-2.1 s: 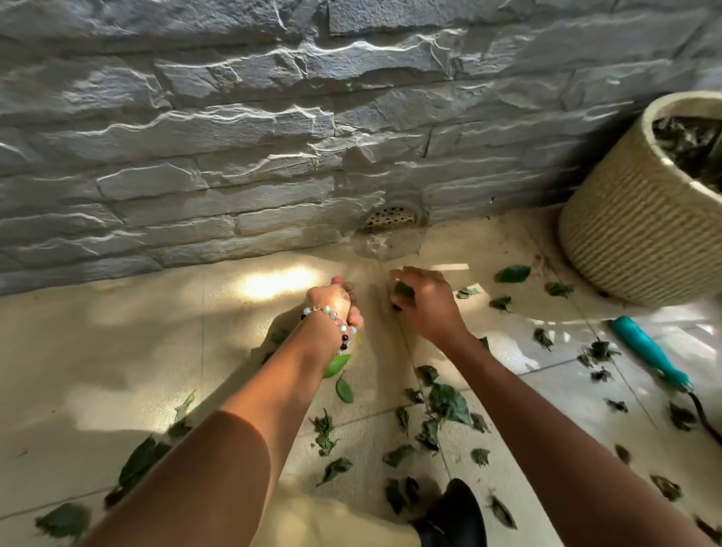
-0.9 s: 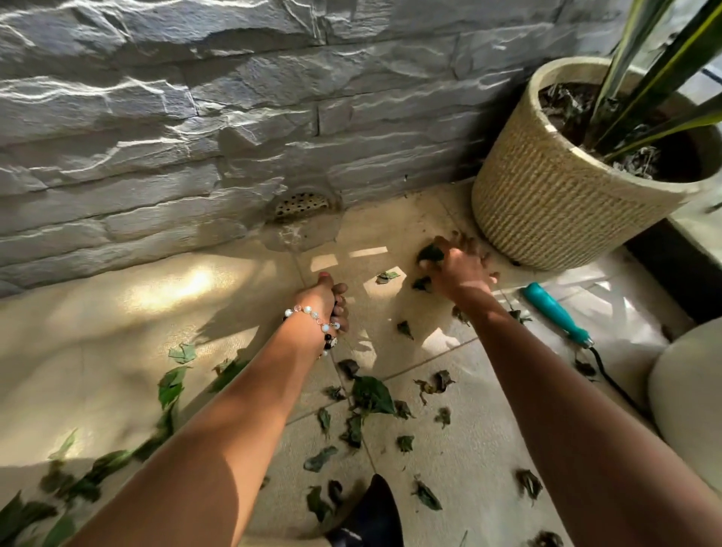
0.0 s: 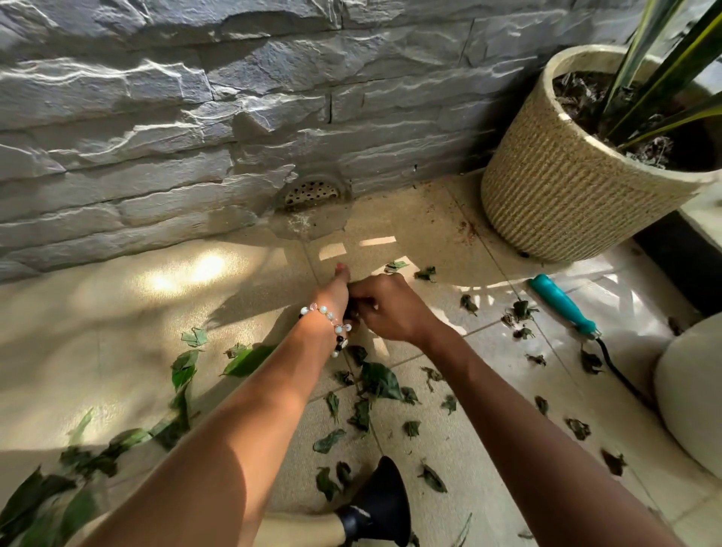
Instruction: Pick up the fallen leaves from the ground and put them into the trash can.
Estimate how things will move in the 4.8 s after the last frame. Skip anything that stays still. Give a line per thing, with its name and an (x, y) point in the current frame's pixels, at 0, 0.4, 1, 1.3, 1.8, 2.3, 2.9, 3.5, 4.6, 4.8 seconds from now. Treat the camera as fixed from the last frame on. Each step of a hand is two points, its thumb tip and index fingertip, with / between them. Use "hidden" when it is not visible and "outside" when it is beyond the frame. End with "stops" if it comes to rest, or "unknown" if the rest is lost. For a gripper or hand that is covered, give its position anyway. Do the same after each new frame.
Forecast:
bunch of dry and green leaves: (351, 309) (335, 302) (350, 317) (372, 330) (422, 333) (401, 329) (410, 335) (387, 346) (420, 369) (438, 372)
left hand: (343, 257)/(355, 293) (330, 272)/(345, 294) (345, 283)/(357, 304) (369, 288)/(383, 314) (426, 303)/(435, 327) (403, 290)/(413, 318) (409, 299)/(424, 329) (385, 294)/(395, 329) (429, 309)/(420, 340) (448, 327)/(455, 357)
right hand: (355, 305)/(347, 307) (386, 279)/(381, 282) (409, 291)/(403, 290) (377, 328)/(366, 321) (498, 314)/(489, 302) (487, 296)/(481, 287) (503, 335)/(499, 315) (391, 351)/(390, 330) (433, 352)/(427, 345) (523, 343)/(517, 334)

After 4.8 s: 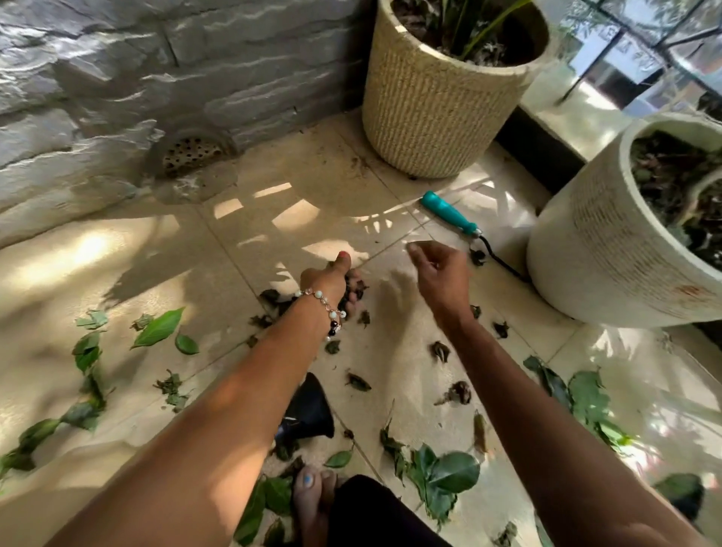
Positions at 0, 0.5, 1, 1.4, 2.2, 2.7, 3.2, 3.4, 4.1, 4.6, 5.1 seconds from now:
bunch of dry and green leaves: (346, 293) (347, 283) (334, 285) (300, 290) (235, 289) (301, 288) (358, 302) (372, 311) (396, 330) (388, 332) (325, 306)
curled dry leaf: (472, 311) (472, 311) (472, 311) (472, 311) (472, 311) (472, 311) (472, 311) (442, 303) hidden hidden hidden
dark withered leaf: (501, 329) (501, 329) (501, 329) (501, 329) (501, 329) (501, 329) (501, 329) (501, 329) (455, 319) hidden hidden
left hand: (347, 251)/(359, 276) (347, 243)/(358, 268) (323, 247)/(320, 274) (294, 256)/(306, 277) (220, 256)/(241, 275) (285, 251)/(294, 286) (346, 261)/(360, 290) (362, 269)/(378, 295) (390, 285)/(406, 314) (383, 288)/(398, 317) (314, 260)/(331, 287)
right hand: (411, 248)/(407, 243) (418, 264)/(418, 253) (347, 266)/(338, 252) (358, 268)/(355, 248) (286, 331)/(268, 315) (313, 274)/(315, 255) (412, 276)/(403, 263) (436, 308)/(437, 281) (460, 334)/(467, 301) (444, 344)/(436, 323) (371, 314)/(356, 299)

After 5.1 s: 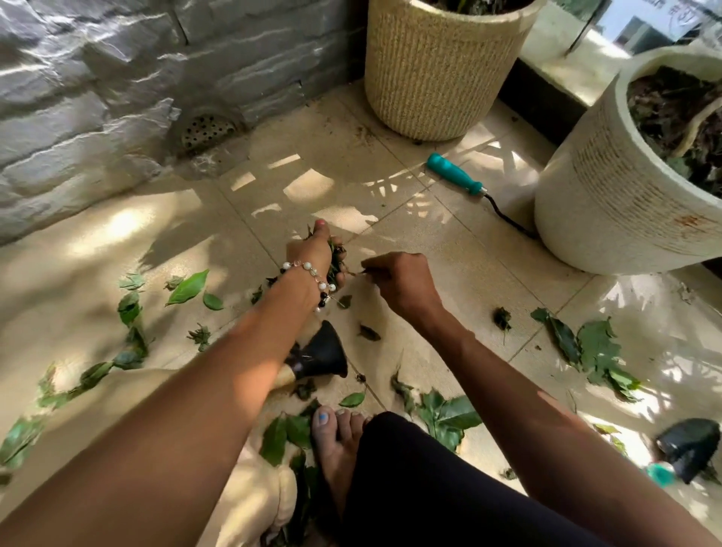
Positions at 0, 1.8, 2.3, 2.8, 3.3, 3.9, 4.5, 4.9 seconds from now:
bunch of dry and green leaves: (335, 262) (214, 251) (149, 285) (127, 309) (76, 313) (117, 293) (61, 311) (80, 316)
left hand: (324, 220)/(340, 243) (204, 220)/(240, 256) (154, 240)/(161, 265) (123, 259)/(141, 284) (56, 270)/(82, 294) (63, 242)/(117, 273) (48, 281)/(53, 295) (71, 292)/(85, 304)
right hand: (379, 269)/(364, 256) (232, 254)/(191, 210) (278, 308)/(276, 271) (235, 298)/(221, 296) (168, 297)/(161, 293) (88, 263)/(84, 262) (135, 300)/(103, 291) (149, 275)/(137, 277)

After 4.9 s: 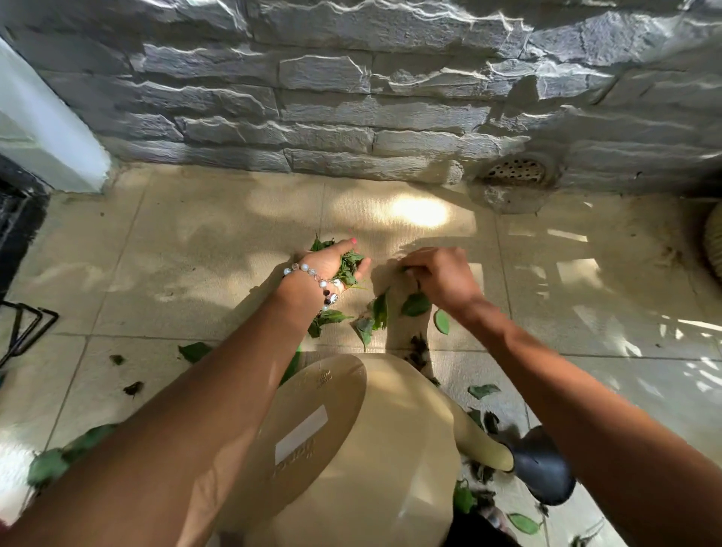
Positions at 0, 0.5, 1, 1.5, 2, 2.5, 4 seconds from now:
bunch of dry and green leaves: (346, 265) (360, 267) (376, 272) (384, 270) (414, 267) (493, 200) hidden
bright green pointed leaf: (415, 305) (417, 309) (439, 318) (442, 306) (433, 259) (509, 215) hidden
left hand: (356, 244)/(354, 257) (370, 246)/(364, 258) (393, 251)/(380, 261) (405, 248)/(381, 256) (419, 244)/(408, 257) (514, 131)/(530, 160) unknown
right hand: (415, 269)/(401, 262) (425, 302)/(409, 297) (444, 328)/(428, 299) (430, 319)/(429, 305) (440, 266)/(431, 244) (539, 171)/(491, 167) unknown

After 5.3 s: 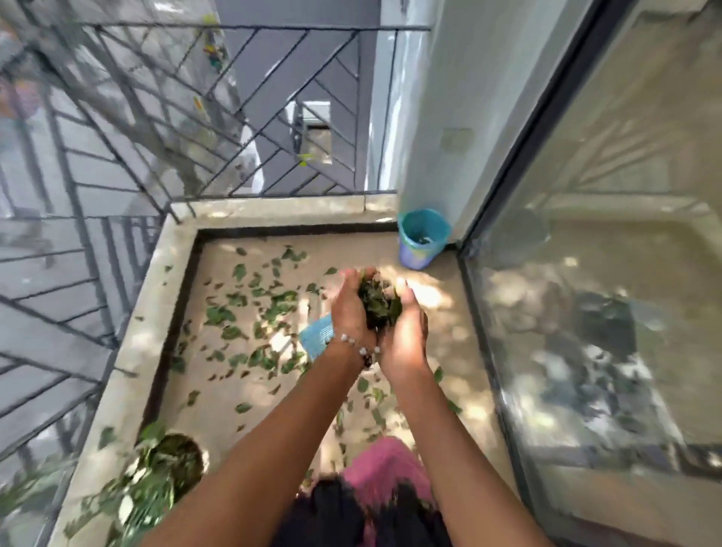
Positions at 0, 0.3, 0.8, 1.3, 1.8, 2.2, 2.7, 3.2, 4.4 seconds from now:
bunch of dry and green leaves: (380, 301) (428, 261) (445, 205) (425, 229) (422, 233) (422, 233) (422, 233) hidden hidden
left hand: (355, 270)/(376, 278) (415, 223)/(433, 227) (441, 159)/(455, 162) (419, 185)/(430, 196) (415, 188)/(423, 201) (455, 180)/(449, 186) (547, 220)/(546, 223) (618, 455)/(635, 460) outside
right hand: (391, 283)/(376, 283) (448, 228)/(435, 229) (468, 161)/(457, 166) (439, 192)/(434, 196) (447, 208)/(437, 216) (470, 175)/(462, 184) (559, 250)/(550, 258) (614, 516)/(600, 536) outside

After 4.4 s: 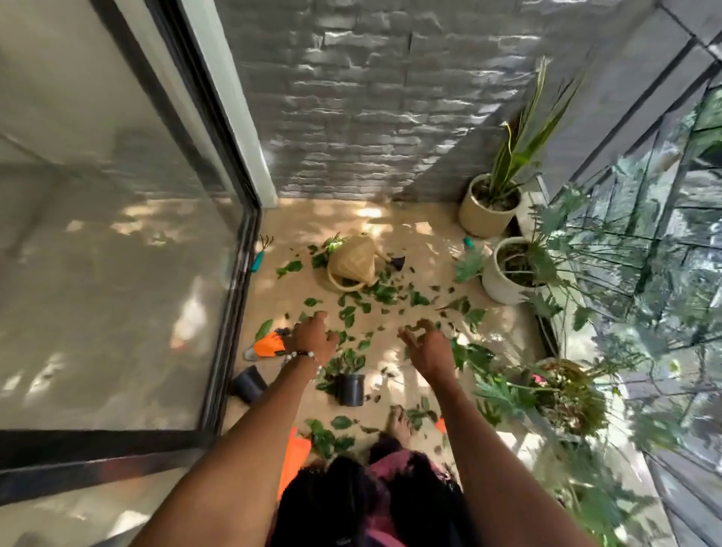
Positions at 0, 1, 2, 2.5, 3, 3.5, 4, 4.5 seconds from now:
small bunch of green leaves: (290, 267) (290, 267) (290, 267) (290, 267) (287, 257) (266, 247) (262, 259) (263, 267)
left hand: (336, 334)/(325, 315) (277, 241)/(267, 234) (271, 198)/(264, 199) (275, 261)/(276, 258) (270, 256)/(271, 260) (266, 245)/(267, 241) (255, 253)/(266, 261) (262, 260)/(268, 261)
right hand: (400, 328)/(418, 329) (340, 221)/(348, 228) (308, 200)/(307, 203) (294, 261)/(294, 259) (288, 258)/(285, 258) (269, 248)/(265, 250) (277, 266)/(273, 263) (284, 268)/(282, 273)

